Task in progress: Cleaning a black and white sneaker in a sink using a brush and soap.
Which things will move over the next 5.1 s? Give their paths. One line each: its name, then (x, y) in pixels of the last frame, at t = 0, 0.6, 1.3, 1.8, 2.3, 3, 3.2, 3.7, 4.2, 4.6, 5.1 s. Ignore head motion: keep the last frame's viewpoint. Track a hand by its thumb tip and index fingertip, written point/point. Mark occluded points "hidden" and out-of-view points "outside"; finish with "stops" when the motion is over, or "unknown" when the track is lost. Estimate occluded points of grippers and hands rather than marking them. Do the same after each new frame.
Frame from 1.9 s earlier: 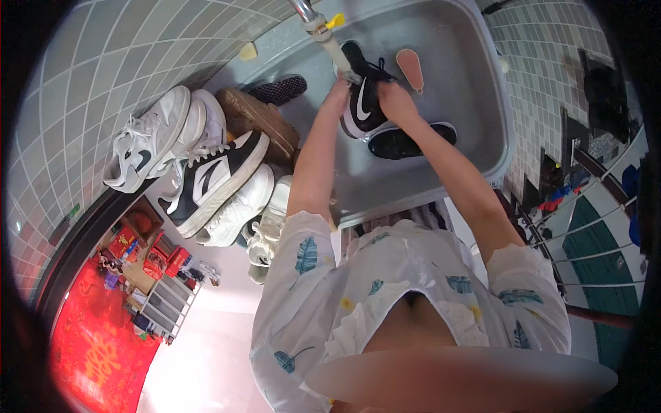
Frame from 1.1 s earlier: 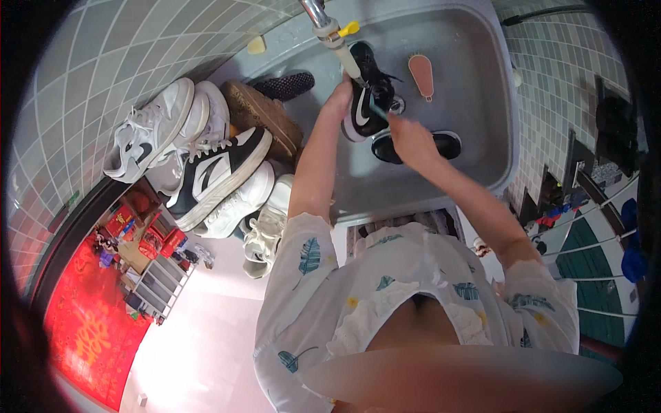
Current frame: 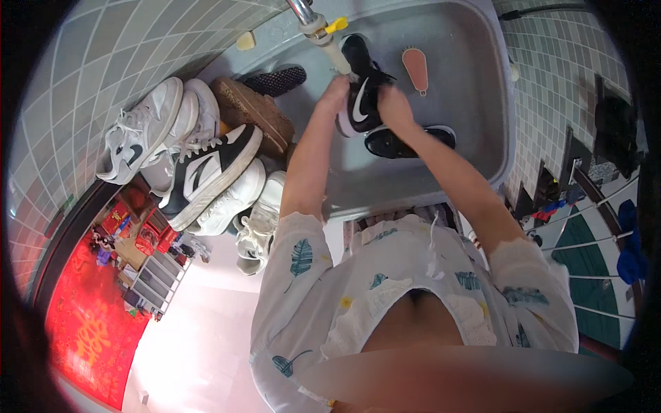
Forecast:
black sneaker with white swoosh: (362, 88) (349, 93) (357, 91) (349, 86) (345, 87) (362, 84) (338, 86) (340, 77) (340, 75) (342, 76) (352, 72)
blue long-handled brush: hidden (361, 115) (366, 110) (359, 107) (353, 104) (353, 100) (353, 98) (344, 96) (347, 93) (342, 108) (375, 78)
left hand: (348, 72)/(358, 72) (333, 73)/(335, 68) (338, 69)/(348, 73) (333, 64)/(339, 72) (338, 64)/(342, 66) (350, 91)/(348, 87) (312, 98)/(316, 97) (310, 80)/(317, 87) (304, 79)/(316, 86) (308, 81)/(317, 87) (321, 76)/(329, 82)
right hand: (381, 96)/(381, 92) (372, 120)/(369, 118) (375, 126)/(375, 124) (364, 95)/(365, 95) (362, 115)/(363, 113) (381, 81)/(380, 79) (363, 109)/(360, 101) (352, 114)/(348, 104) (358, 114)/(357, 96) (360, 128)/(357, 109) (373, 93)/(376, 70)

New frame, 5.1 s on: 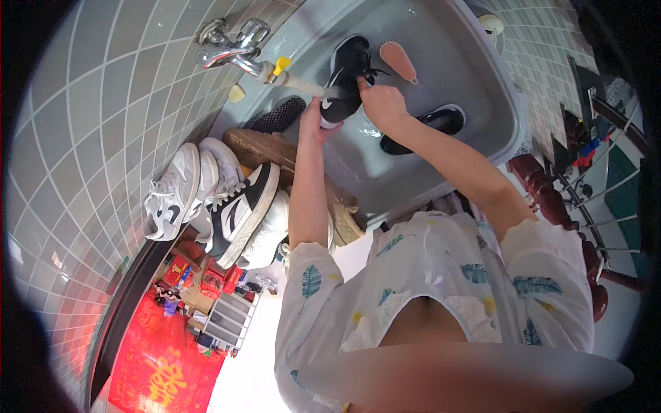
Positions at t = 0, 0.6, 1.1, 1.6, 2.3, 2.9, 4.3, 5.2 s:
blue long-handled brush: (365, 81) (359, 89) (346, 119) (349, 100) (354, 118) hidden (352, 114) (356, 102)
right hand: (368, 95)/(364, 73) (375, 114)/(362, 90) (364, 134)/(353, 117) (365, 114)/(360, 99) (361, 120)/(360, 110) (370, 89)/(368, 79) (363, 123)/(359, 112) (363, 111)/(362, 103)

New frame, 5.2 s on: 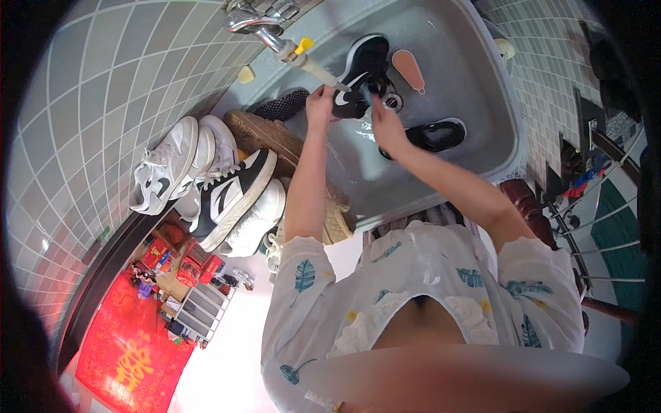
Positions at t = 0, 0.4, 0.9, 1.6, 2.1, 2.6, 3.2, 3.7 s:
black sneaker with white swoosh: (362, 76) (360, 77) (362, 77) (359, 79) (363, 73) (361, 76) (364, 80) (357, 89)
blue long-handled brush: (369, 98) (366, 106) (365, 107) (365, 109) (374, 106) (383, 102) (445, 100) (451, 102)
left hand: (332, 83)/(335, 86) (330, 85)/(335, 91) (327, 81)/(332, 86) (328, 85)/(331, 92) (330, 84)/(330, 87) (331, 89)/(337, 90) (336, 85)/(343, 89) (331, 96)/(341, 103)
right hand: (375, 108)/(374, 101) (372, 123)/(370, 112) (374, 97)/(374, 87) (372, 116)/(371, 102) (377, 87)/(378, 81) (396, 115)/(389, 104) (452, 122)/(451, 104) (379, 77)/(378, 76)

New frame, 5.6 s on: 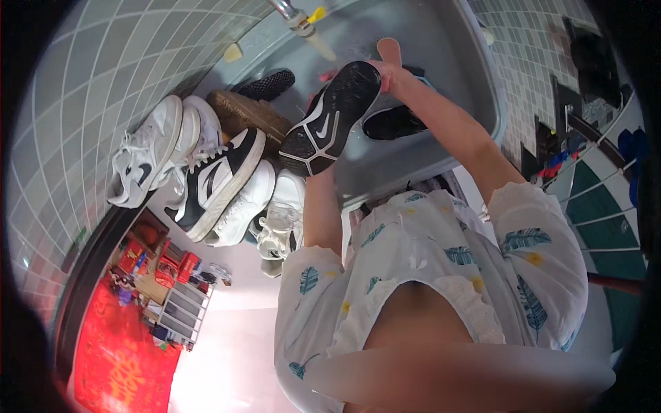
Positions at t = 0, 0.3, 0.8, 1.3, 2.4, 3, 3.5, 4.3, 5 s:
black sneaker with white swoosh: (329, 118) (323, 109) (335, 99) (341, 76) (342, 71) (352, 69) (348, 56) (330, 74) (358, 83)
left hand: (346, 30)/(369, 26) (323, 58)/(350, 52) (311, 70)/(335, 64) (319, 64)/(339, 58) (314, 68)/(320, 65) (317, 73)/(333, 70) (358, 41)/(346, 55) (336, 60)/(329, 66) (338, 64)/(360, 63)
right hand: (339, 72)/(325, 80) (345, 58)/(335, 62) (358, 46)/(343, 51) (384, 44)/(385, 38) (370, 49)/(365, 44) (382, 46)/(358, 45) (393, 40)/(366, 35) (362, 46)/(333, 47) (367, 106)/(379, 61)

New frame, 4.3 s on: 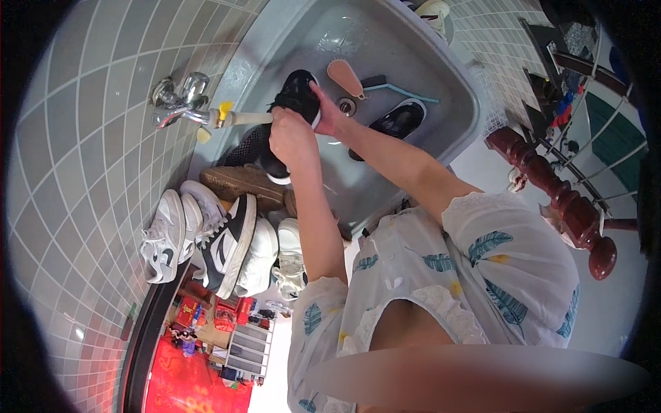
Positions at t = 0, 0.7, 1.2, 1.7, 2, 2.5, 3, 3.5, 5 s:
black sneaker with white swoosh: (292, 119) (320, 118) (335, 152) (351, 10) (277, 21) hidden hidden hidden hidden
black sneaker with white swoosh: (390, 127) (390, 127) (390, 127) (390, 127) (383, 131) (351, 143) (300, 114) stops
pink scrub brush: (346, 78) (346, 78) (346, 78) (346, 78) (346, 78) (346, 78) (346, 78) (337, 79) (301, 123)
left hand: (288, 108)/(285, 116) (294, 109)/(315, 98) (307, 117)/(330, 115) (356, 21)/(340, 17) outside (304, 87)/(308, 78) (289, 98)/(295, 91) (300, 132)/(298, 134) (285, 129)/(297, 117)
right hand: (316, 77)/(290, 88) (327, 144)/(317, 102) (406, 135)/(395, 127) (410, 111)/(398, 98) (405, 131)/(393, 117) (358, 140)/(360, 126) (384, 90)/(381, 76) (340, 91)/(334, 67) (301, 128)/(289, 111)

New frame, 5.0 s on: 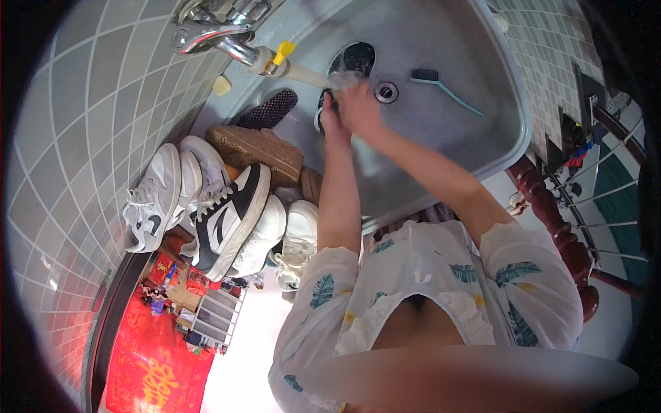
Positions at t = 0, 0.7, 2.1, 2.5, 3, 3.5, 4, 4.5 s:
pink scrub brush: (349, 91) (349, 102) (375, 73) (361, 57) (342, 93) (337, 96) (331, 99) (325, 102)
left hand: (326, 92)/(341, 83) (332, 93)/(347, 85) (336, 88)/(352, 82) (323, 90)/(351, 79) (315, 96)/(347, 79) (371, 81)/(371, 83) (373, 90)/(367, 85) (363, 83)/(355, 70)
right hand: (344, 97)/(337, 74) (353, 115)/(343, 93) (375, 85)/(369, 67) (361, 76)/(354, 60) (350, 96)/(338, 81) (349, 79)/(336, 57) (339, 65)/(339, 49) (341, 102)/(326, 88)

